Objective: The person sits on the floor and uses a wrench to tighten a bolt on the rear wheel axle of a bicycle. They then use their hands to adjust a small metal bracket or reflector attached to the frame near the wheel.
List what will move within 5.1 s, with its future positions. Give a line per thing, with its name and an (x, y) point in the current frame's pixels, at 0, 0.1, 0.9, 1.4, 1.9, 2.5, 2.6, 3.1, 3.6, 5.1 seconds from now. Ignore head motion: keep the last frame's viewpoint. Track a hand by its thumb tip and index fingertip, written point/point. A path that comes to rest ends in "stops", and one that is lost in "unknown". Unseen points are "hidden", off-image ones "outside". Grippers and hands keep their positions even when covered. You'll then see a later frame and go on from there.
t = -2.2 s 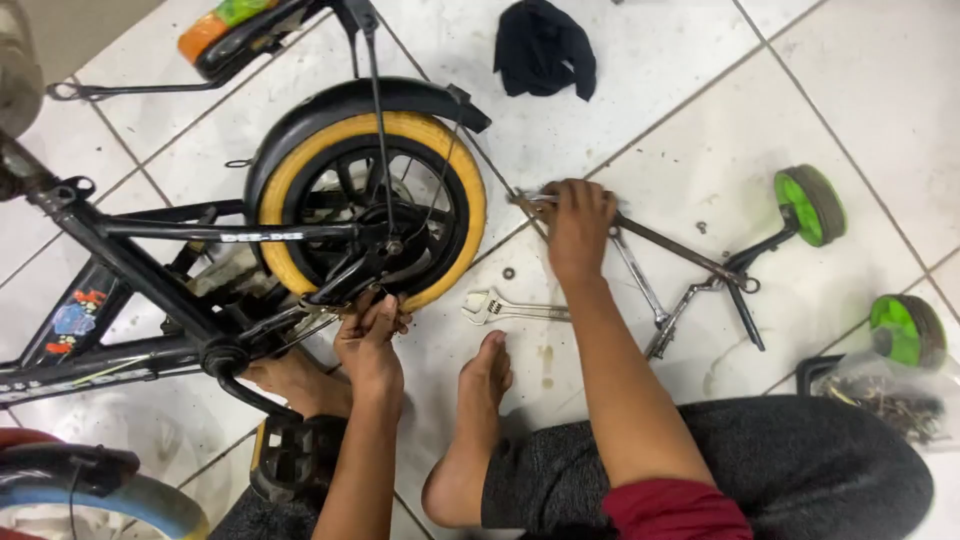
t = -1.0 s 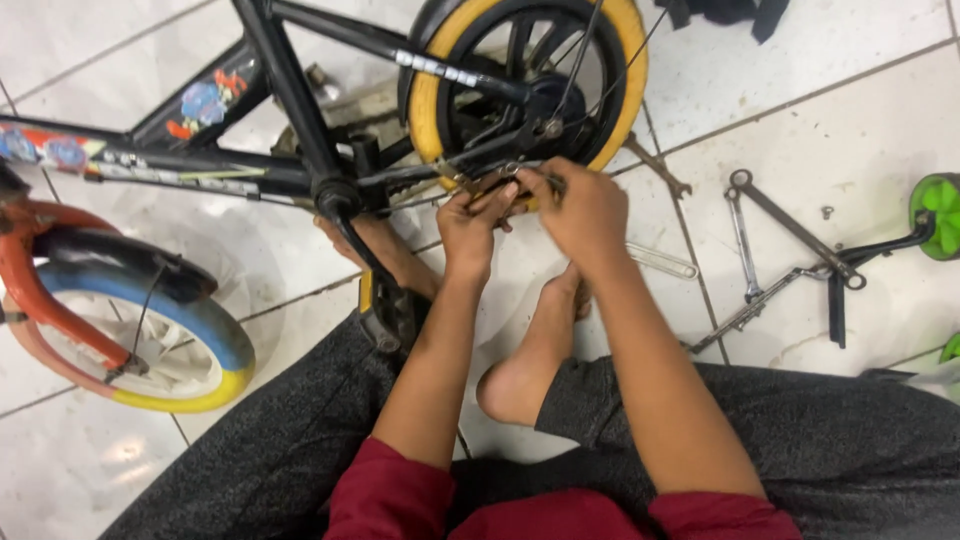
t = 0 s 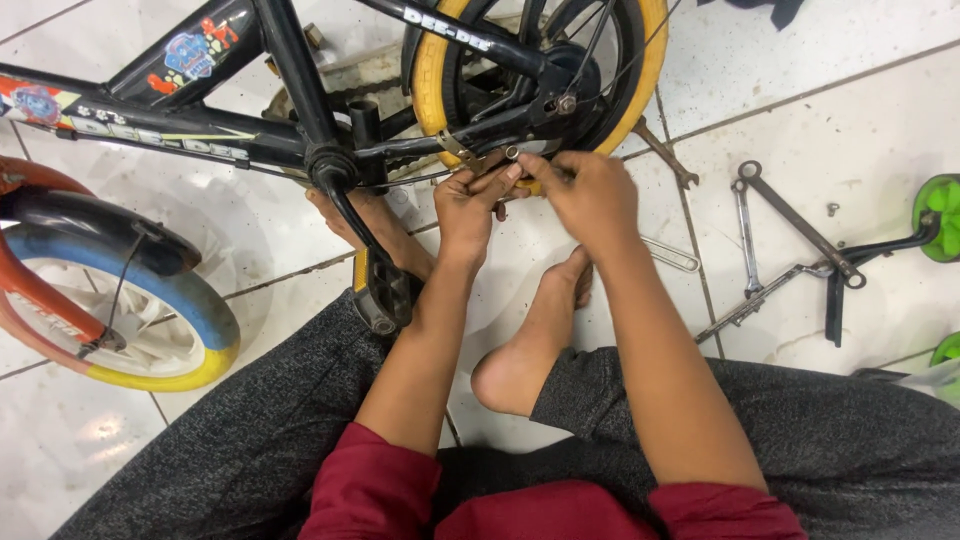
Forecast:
small silver combination wrench: (552, 172) (539, 179) (518, 184) (547, 160) (542, 154) (525, 180) (520, 185) (479, 242) (560, 165) (522, 183)
right hand: (529, 151)/(547, 186) (515, 160)/(526, 204) (520, 183)/(514, 193) (539, 156)/(549, 164) (534, 147)/(554, 165) (525, 170)/(525, 220) (519, 173)/(513, 224) (481, 188)/(464, 230) (558, 158)/(563, 166) (521, 176)/(523, 204)

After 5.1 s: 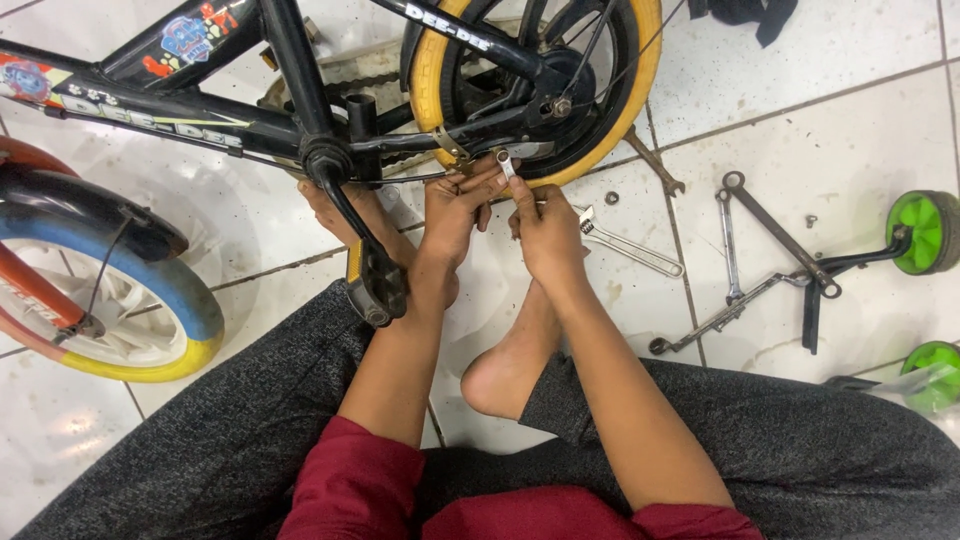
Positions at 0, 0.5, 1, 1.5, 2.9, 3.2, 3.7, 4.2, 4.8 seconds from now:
small silver combination wrench: (514, 183) (524, 183) (557, 179) (559, 171) (499, 190) (543, 185) (562, 169) (551, 178) (532, 188)
right hand: (514, 176)/(514, 205) (529, 171)/(515, 195) (526, 162)/(552, 176) (523, 158)/(551, 165) (499, 174)/(486, 205) (525, 175)/(542, 191) (528, 153)/(547, 163) (526, 161)/(544, 177) (522, 171)/(529, 195)

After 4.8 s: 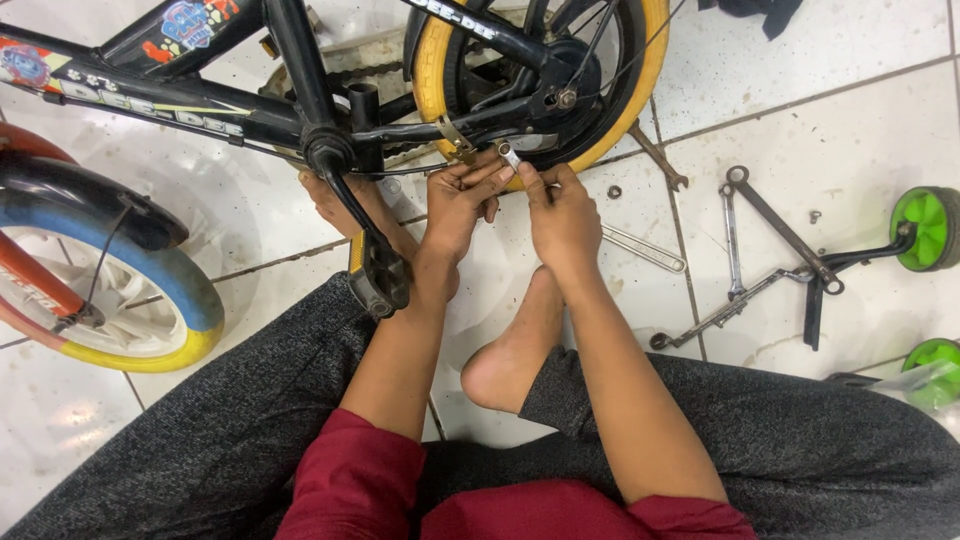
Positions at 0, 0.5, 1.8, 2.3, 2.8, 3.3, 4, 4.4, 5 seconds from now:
small silver combination wrench: (534, 180) (535, 179) (594, 212) stops
left hand: (513, 171)/(505, 160) (513, 170)/(504, 150) (484, 198)/(509, 211) (452, 166)/(449, 158) (459, 166)/(450, 164) (457, 155)/(452, 146) (447, 139)/(451, 138) (447, 141)/(450, 142) (449, 148)/(449, 139)
right hand: (524, 163)/(531, 188) (529, 160)/(535, 184) (520, 161)/(514, 151) (507, 169)/(506, 166) (482, 177)/(481, 164) (474, 163)/(475, 155) (478, 166)/(478, 161) (483, 169)/(478, 166) (481, 155)/(478, 155)

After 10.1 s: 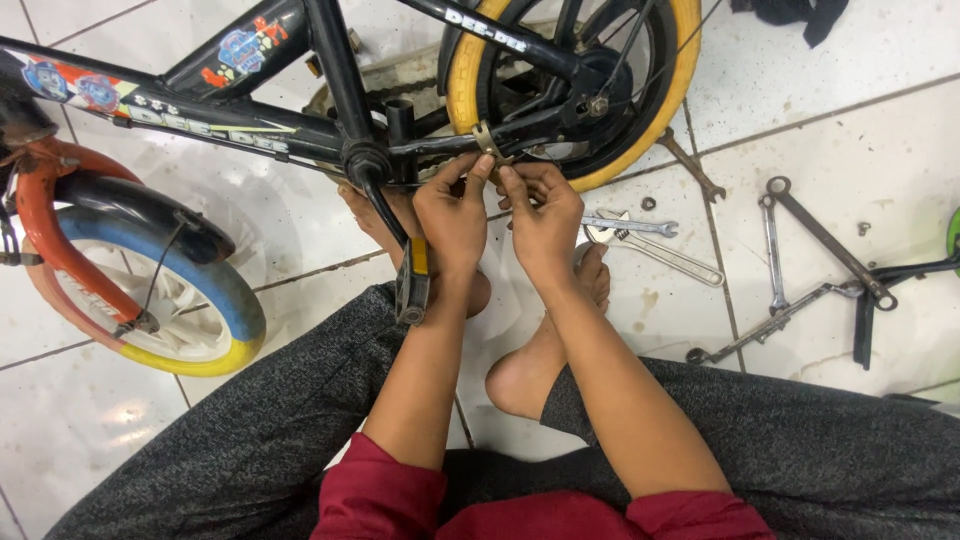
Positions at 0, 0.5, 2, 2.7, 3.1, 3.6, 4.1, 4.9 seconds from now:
right hand: (508, 167)/(507, 173) (508, 166)/(505, 174) (504, 170)/(506, 155) (678, 309)/(682, 270) (666, 303)/(680, 254) (623, 292)/(612, 239) (577, 250)/(577, 213) (497, 148)/(485, 146)

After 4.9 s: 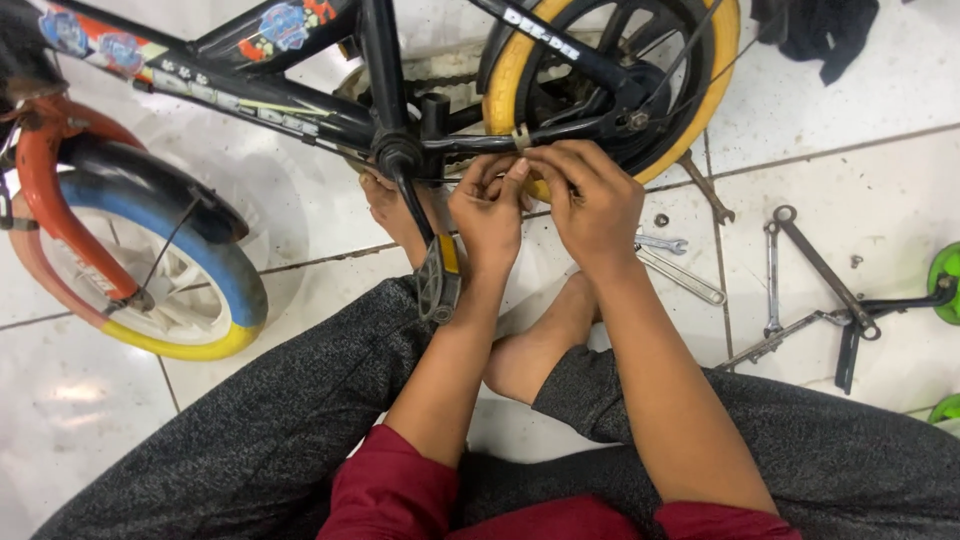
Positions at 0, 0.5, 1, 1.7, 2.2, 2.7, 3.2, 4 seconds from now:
left hand: (521, 160)/(512, 149) (520, 162)/(516, 149) (523, 162)/(516, 145) (523, 157)/(523, 153) (516, 160)/(519, 149) (516, 162)/(507, 146) (519, 165)/(517, 153) (543, 204)/(553, 197)
right hand: (542, 153)/(531, 150) (546, 168)/(537, 156) (536, 175)/(530, 160) (551, 173)/(558, 171) (537, 170)/(542, 160) (535, 173)/(544, 168) (544, 167)/(558, 196) (540, 168)/(552, 196)

